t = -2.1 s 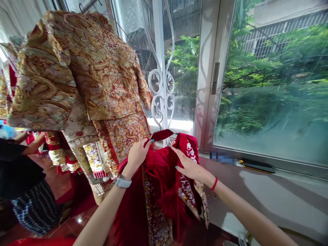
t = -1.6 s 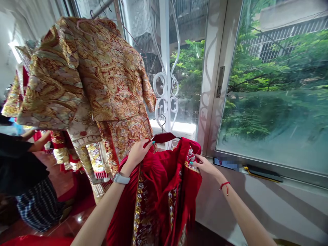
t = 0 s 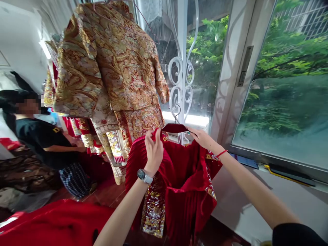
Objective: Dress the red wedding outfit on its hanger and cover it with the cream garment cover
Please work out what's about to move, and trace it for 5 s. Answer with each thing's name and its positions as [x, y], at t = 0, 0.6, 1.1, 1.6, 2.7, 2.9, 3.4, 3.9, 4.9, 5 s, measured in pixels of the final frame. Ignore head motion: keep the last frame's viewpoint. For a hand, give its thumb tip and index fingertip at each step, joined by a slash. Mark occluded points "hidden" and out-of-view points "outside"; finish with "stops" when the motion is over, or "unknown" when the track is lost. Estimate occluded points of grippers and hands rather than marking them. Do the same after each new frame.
left hand: [161, 142]/[163, 134] [146, 158]/[146, 162] [134, 140]/[133, 140] [161, 187]/[159, 180] [169, 210]/[165, 206] [173, 213]/[169, 208] [175, 220]/[176, 215] [171, 213]/[173, 215] [169, 186]/[170, 195] [166, 188]/[167, 196]
right hand: [191, 133]/[184, 128] [191, 134]/[185, 129] [191, 134]/[185, 128] [202, 153]/[198, 145] [167, 245]/outside [176, 210]/[176, 214] [178, 215]/[180, 220] [182, 182]/[185, 186] [177, 160]/[180, 164] [175, 160]/[177, 165]

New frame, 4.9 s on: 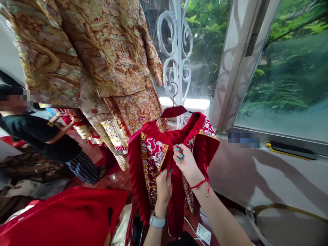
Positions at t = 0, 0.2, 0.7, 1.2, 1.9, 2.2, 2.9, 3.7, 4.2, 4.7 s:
red embroidered pleated skirt: [172, 171] [171, 168] [171, 164] [176, 162] [175, 162] [172, 165] [181, 167] [177, 163] [163, 163] [167, 168]
left hand: [168, 171]/[170, 179] [166, 172]/[167, 180] [136, 118]/[137, 120] unknown
right hand: [175, 146]/[178, 148] [173, 145]/[175, 150] [203, 134]/[206, 118] [220, 118]/[208, 112] [216, 126]/[209, 114] [208, 128]/[205, 112] [202, 117]/[195, 113] [164, 126]/[154, 127] [139, 114]/[135, 114] [140, 125]/[141, 127]

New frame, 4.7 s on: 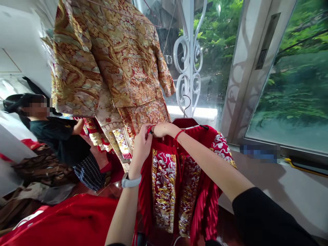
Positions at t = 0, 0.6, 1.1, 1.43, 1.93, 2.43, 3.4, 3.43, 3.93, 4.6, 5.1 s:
red embroidered pleated skirt: [179, 181] [190, 175] [188, 172] [187, 174] [186, 177] [186, 178] [181, 188] [180, 188] [193, 173] [193, 176] [189, 176]
left hand: [151, 133]/[155, 125] [156, 134]/[159, 131] [168, 131]/[170, 124] [173, 153]/[169, 144] [169, 171]/[166, 165] [170, 174]/[167, 168] [145, 136]/[145, 135] [146, 135]/[145, 134] [152, 145]/[149, 144] [145, 146]/[144, 145] [185, 170]/[184, 168]
right hand: [151, 135]/[153, 137] [215, 129]/[213, 121] [219, 127]/[212, 123] [224, 143]/[221, 134] [202, 157]/[200, 165] [228, 143]/[222, 131] [211, 129]/[208, 130] [212, 129]/[209, 131] [218, 122]/[222, 125] [232, 147]/[231, 136] [193, 167]/[191, 163]

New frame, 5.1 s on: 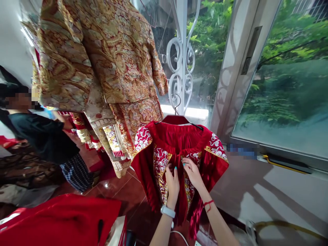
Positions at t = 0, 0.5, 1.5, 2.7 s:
left hand: [175, 166]/[175, 165] [171, 173]/[173, 176] [165, 178]/[168, 178] [178, 169]/[177, 165]
right hand: [182, 164]/[181, 159] [181, 165]/[178, 163] [174, 157]/[176, 160] [179, 161]/[182, 165]

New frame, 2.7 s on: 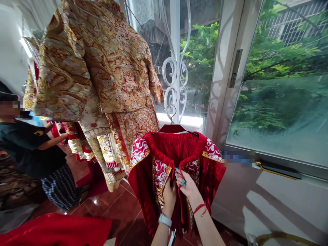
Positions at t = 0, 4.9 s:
red embroidered pleated skirt: [175, 183] [163, 195]
right hand: [176, 171]/[179, 175] [156, 147]/[163, 150]

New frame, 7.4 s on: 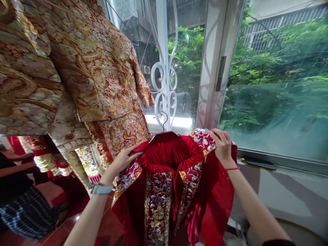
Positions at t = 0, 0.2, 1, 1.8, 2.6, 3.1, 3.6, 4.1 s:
red embroidered pleated skirt: [172, 188] [173, 190] [164, 184] [163, 187] [161, 191] [164, 189] [166, 187] [172, 185]
left hand: [140, 152]/[142, 146] [141, 152]/[143, 147] [171, 179]/[172, 177] unknown
right hand: [213, 140]/[205, 133] [205, 145]/[196, 138] [177, 172]/[176, 178] [158, 158]/[159, 161] [153, 159]/[161, 163] [156, 158]/[165, 161] [158, 156]/[161, 162] [205, 175]/[206, 167]

